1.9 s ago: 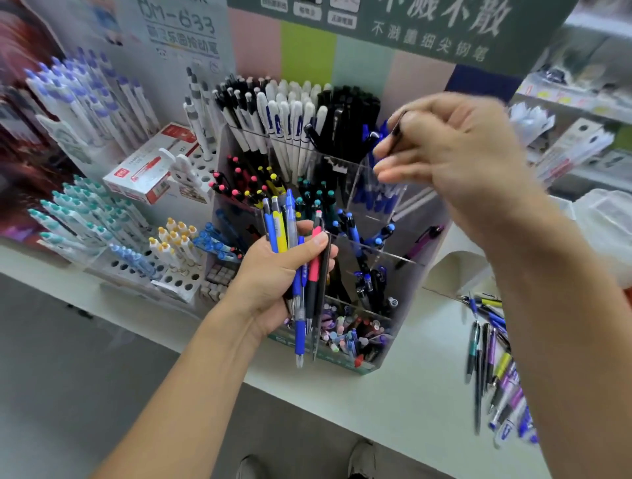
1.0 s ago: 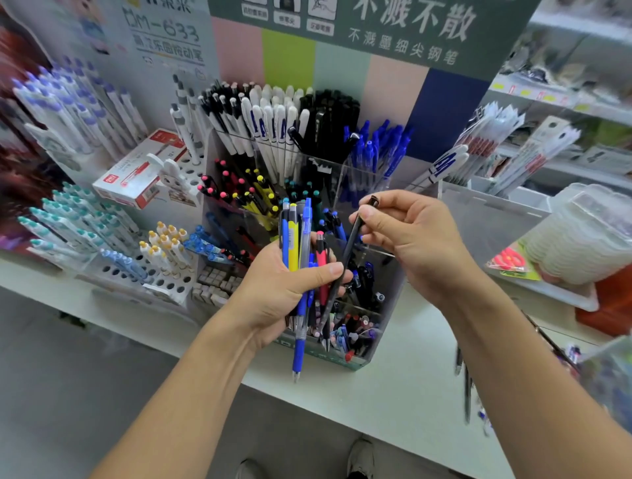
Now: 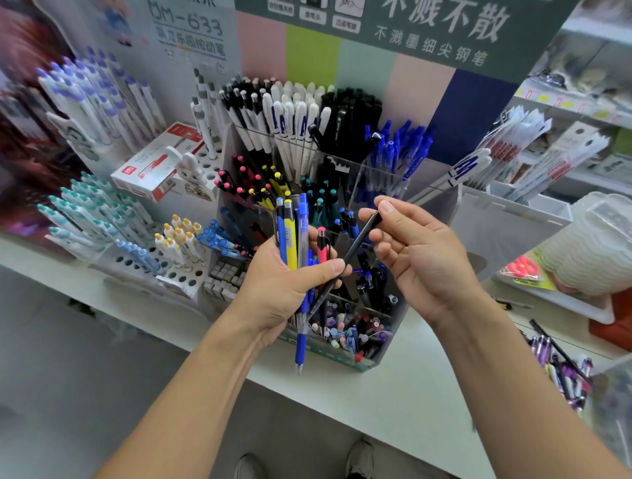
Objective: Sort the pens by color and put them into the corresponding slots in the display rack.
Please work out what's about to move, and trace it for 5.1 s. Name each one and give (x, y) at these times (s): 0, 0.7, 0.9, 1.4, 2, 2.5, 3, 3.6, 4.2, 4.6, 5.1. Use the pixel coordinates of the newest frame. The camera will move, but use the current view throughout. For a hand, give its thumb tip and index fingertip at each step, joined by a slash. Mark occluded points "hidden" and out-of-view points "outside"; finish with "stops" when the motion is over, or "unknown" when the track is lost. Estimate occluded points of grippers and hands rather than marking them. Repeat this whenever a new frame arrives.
slim black pen: (346, 260) (405, 134) (388, 102) (364, 131) hidden hidden hidden hidden hidden hidden hidden
pink and black pen: (322, 255) (289, 255) (289, 260) (290, 256) (264, 252) (276, 125) (245, 148) (251, 176) hidden hidden hidden
translucent blue pen: (302, 284) (274, 266) (273, 270) (274, 261) (247, 259) (236, 253) (234, 255) (245, 260) (266, 265) (298, 280) (382, 263)
pair of blue and black pens: (282, 240) (244, 226) (244, 229) (244, 220) (220, 220) (198, 220) (198, 221) (210, 223) (235, 226) (274, 236) (291, 240)
yellow and black pen: (291, 243) (251, 224) (251, 227) (251, 218) (229, 221) (206, 220) (205, 219) (219, 223) (242, 223) (283, 236) (302, 241)
left hand: (339, 267)/(322, 241) (306, 229)/(294, 218) (302, 231)/(294, 221) (304, 224)/(293, 213) (276, 232)/(266, 215) (252, 219)/(238, 210) (251, 221)/(236, 210) (265, 227)/(251, 215) (289, 233)/(274, 219) (324, 252)/(312, 237) (326, 243)/(314, 240)
right hand: (380, 209)/(372, 205) (448, 88)/(454, 86) (418, 51)/(440, 36) (374, 100)/(383, 106) (267, 220)/(272, 226) (282, 97)/(281, 99) (242, 123)/(242, 118) (252, 155)/(253, 152) (300, 161)/(302, 164) (288, 215)/(296, 219) (399, 227)/(388, 224)

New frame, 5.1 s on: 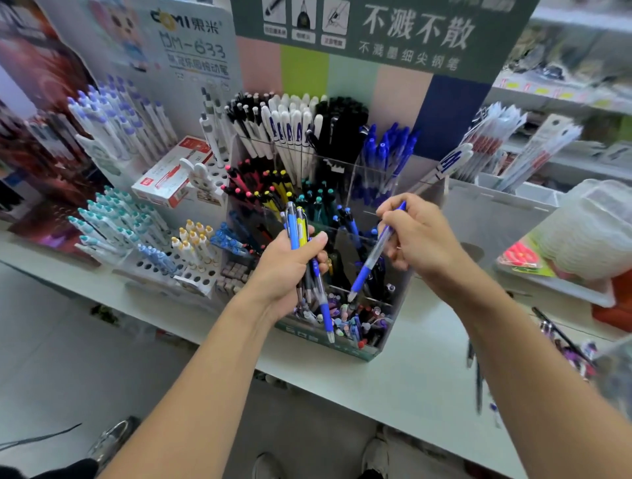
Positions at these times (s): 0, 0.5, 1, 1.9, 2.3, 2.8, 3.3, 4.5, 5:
translucent blue pen: (376, 253) (368, 320) (386, 315) (405, 135) (407, 140) (403, 147) hidden hidden hidden
translucent blue pen: (321, 291) (319, 287) (363, 250) (409, 101) (410, 115) (400, 132) hidden hidden hidden
pair of blue and black pens: (293, 237) (289, 235) (284, 229) (321, 218) (329, 222) (320, 226) (324, 235) (399, 172) (366, 214)
yellow and black pen: (303, 237) (299, 233) (291, 227) (332, 215) (338, 220) (331, 224) (338, 232) (322, 242) (292, 230)
dark gray capped pen: hidden hidden hidden hidden (349, 221) (342, 225) (344, 239) (336, 242) (304, 229)
left hand: (325, 238)/(314, 235) (320, 234)/(309, 231) (311, 220)/(310, 223) (351, 223)/(357, 215) (359, 228)/(356, 226) (356, 233)/(349, 229) (345, 243)/(343, 235) (334, 251)/(341, 251) (308, 236)/(319, 234)
right hand: (390, 219)/(379, 217) (322, 282)/(336, 295) (355, 265)/(369, 273) (390, 139)/(408, 133) (388, 138)/(403, 74) (385, 133)/(391, 95) (386, 128)/(400, 98) (415, 169)/(409, 155) (365, 205)/(362, 201)

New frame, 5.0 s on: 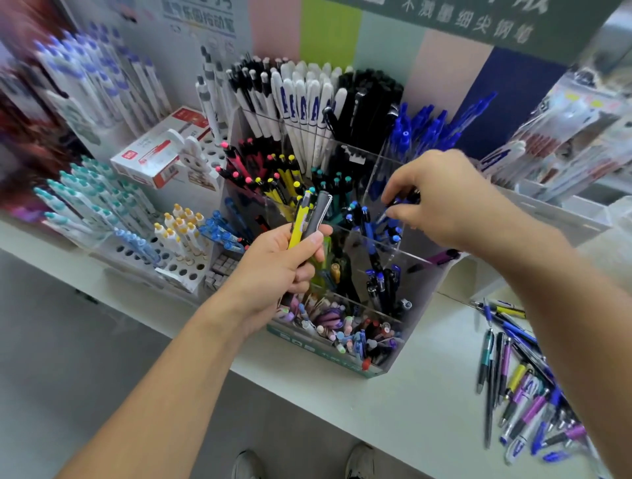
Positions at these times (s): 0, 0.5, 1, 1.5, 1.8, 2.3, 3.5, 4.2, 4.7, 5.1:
yellow and black pen: (298, 227) (282, 219) (306, 132) (283, 180) hidden hidden hidden hidden hidden hidden
dark gray capped pen: (312, 227) (300, 222) (260, 214) (241, 220) (243, 205) (387, 215) hidden hidden hidden hidden
blue and black pen: hidden hidden hidden hidden hidden hidden hidden (500, 327) (455, 347) (455, 323)
yellow and black pen: hidden hidden hidden hidden hidden hidden (524, 316) (499, 323) (457, 339) (459, 318)
pair of black pens: hidden hidden hidden hidden hidden hidden hidden hidden (520, 314) (521, 379)
pair of white pens with blue clips: hidden hidden hidden hidden hidden hidden hidden hidden (523, 300) (511, 367)
pair of translucent blue pens: hidden hidden hidden hidden hidden hidden hidden (485, 304) (424, 321) (439, 333)
left hand: (317, 236)/(330, 234) (301, 231)/(321, 223) (263, 226)/(278, 222) (243, 216)/(249, 203) (243, 211)/(242, 194) (343, 236)/(346, 226) (496, 343)/(506, 313) (469, 325)/(470, 309) (421, 354)/(421, 320) (430, 333)/(422, 309)
right hand: (387, 204)/(383, 200) (309, 174)/(312, 174) (322, 96)/(322, 98) (273, 165)/(287, 158) (275, 175)/(283, 167) (411, 187)/(411, 198) (540, 362)/(545, 318) (520, 339)/(522, 320) (521, 322)/(526, 318) (508, 347)/(511, 353)

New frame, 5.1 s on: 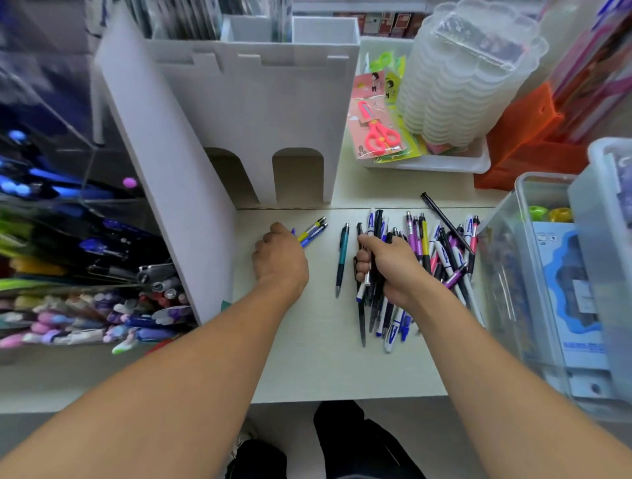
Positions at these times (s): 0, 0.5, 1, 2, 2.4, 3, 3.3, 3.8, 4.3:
blue and black pen: (313, 235) (266, 216) outside outside outside outside outside outside outside
yellow and black pen: (310, 229) (192, 233) outside outside outside outside outside outside outside
pair of black pens: (378, 267) (334, 248) outside (15, 249) outside hidden outside outside hidden
pair of white pens with blue clips: (367, 259) (335, 230) outside outside outside outside outside outside outside
pair of translucent blue pens: (270, 263) (262, 289) outside outside outside outside outside outside outside
left hand: (289, 258)/(275, 235) (292, 239)/(299, 251) outside outside outside outside outside outside outside
right hand: (360, 240)/(363, 244) (324, 198)/(317, 221) outside outside outside unknown

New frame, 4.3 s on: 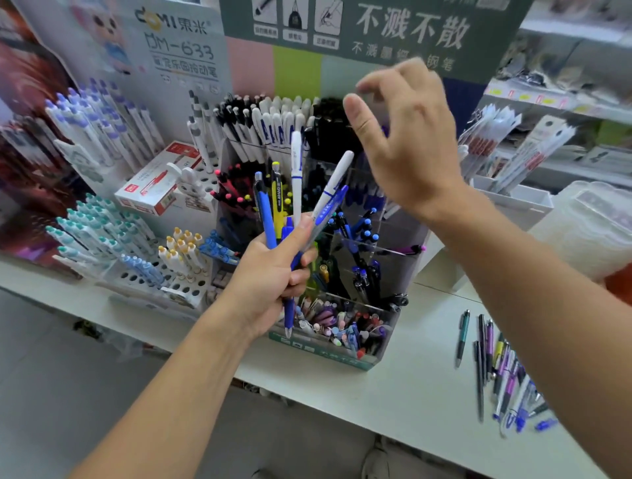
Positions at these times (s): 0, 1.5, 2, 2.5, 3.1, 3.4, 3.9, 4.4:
blue and black pen: (267, 217) (344, 234) (327, 254) (308, 258) (300, 208) (316, 196) (299, 219) (274, 237)
yellow and black pen: (279, 209) (353, 229) (342, 243) (323, 247) (314, 194) (333, 191) (308, 219) (286, 229)
pair of white pens with blue clips: (312, 190) (431, 166) (425, 180) stops
pair of translucent blue pens: (294, 262) (360, 280) (342, 289) (317, 305) (481, 85) (411, 117) (399, 137) (367, 165)
left hand: (313, 215)/(317, 227) (383, 249)/(398, 242) (366, 276)/(374, 276) (340, 276)/(348, 289) (330, 214)/(349, 221) (330, 203)/(359, 218) (304, 225)/(321, 253) (278, 242)/(295, 256)
right hand: (348, 94)/(359, 104) (464, 131)/(442, 139) (361, 227)/(367, 245) (331, 263)/(333, 272) (495, 45)/(493, 57) (405, 93)/(409, 99) (397, 96)/(408, 111) (365, 88)/(397, 101)

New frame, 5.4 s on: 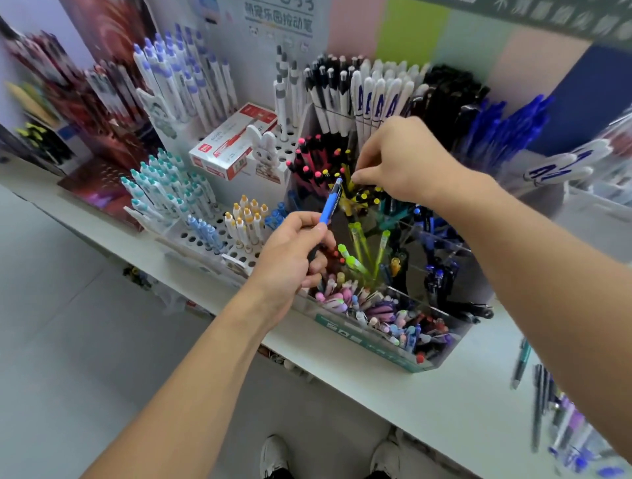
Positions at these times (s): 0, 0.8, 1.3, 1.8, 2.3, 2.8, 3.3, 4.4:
blue and black pen: (329, 209) (499, 200) (448, 234) hidden hidden hidden hidden hidden
bunch of assorted pens: hidden (564, 379) (564, 379) (564, 379) (555, 385) (554, 365) (521, 356) (525, 323)
left hand: (321, 229)/(328, 226) (423, 250)/(404, 205) (396, 261)/(403, 198) (582, 348)/(591, 334) (590, 402)/(531, 349) (551, 384)/(542, 356) (538, 352)/(537, 348) (546, 355)/(548, 333)
right hand: (352, 175)/(357, 174) (527, 180)/(519, 180) (461, 217)/(456, 203) outside (630, 448)/outside (584, 442)/(611, 459) (591, 372)/(585, 391) (583, 316)/(595, 340)

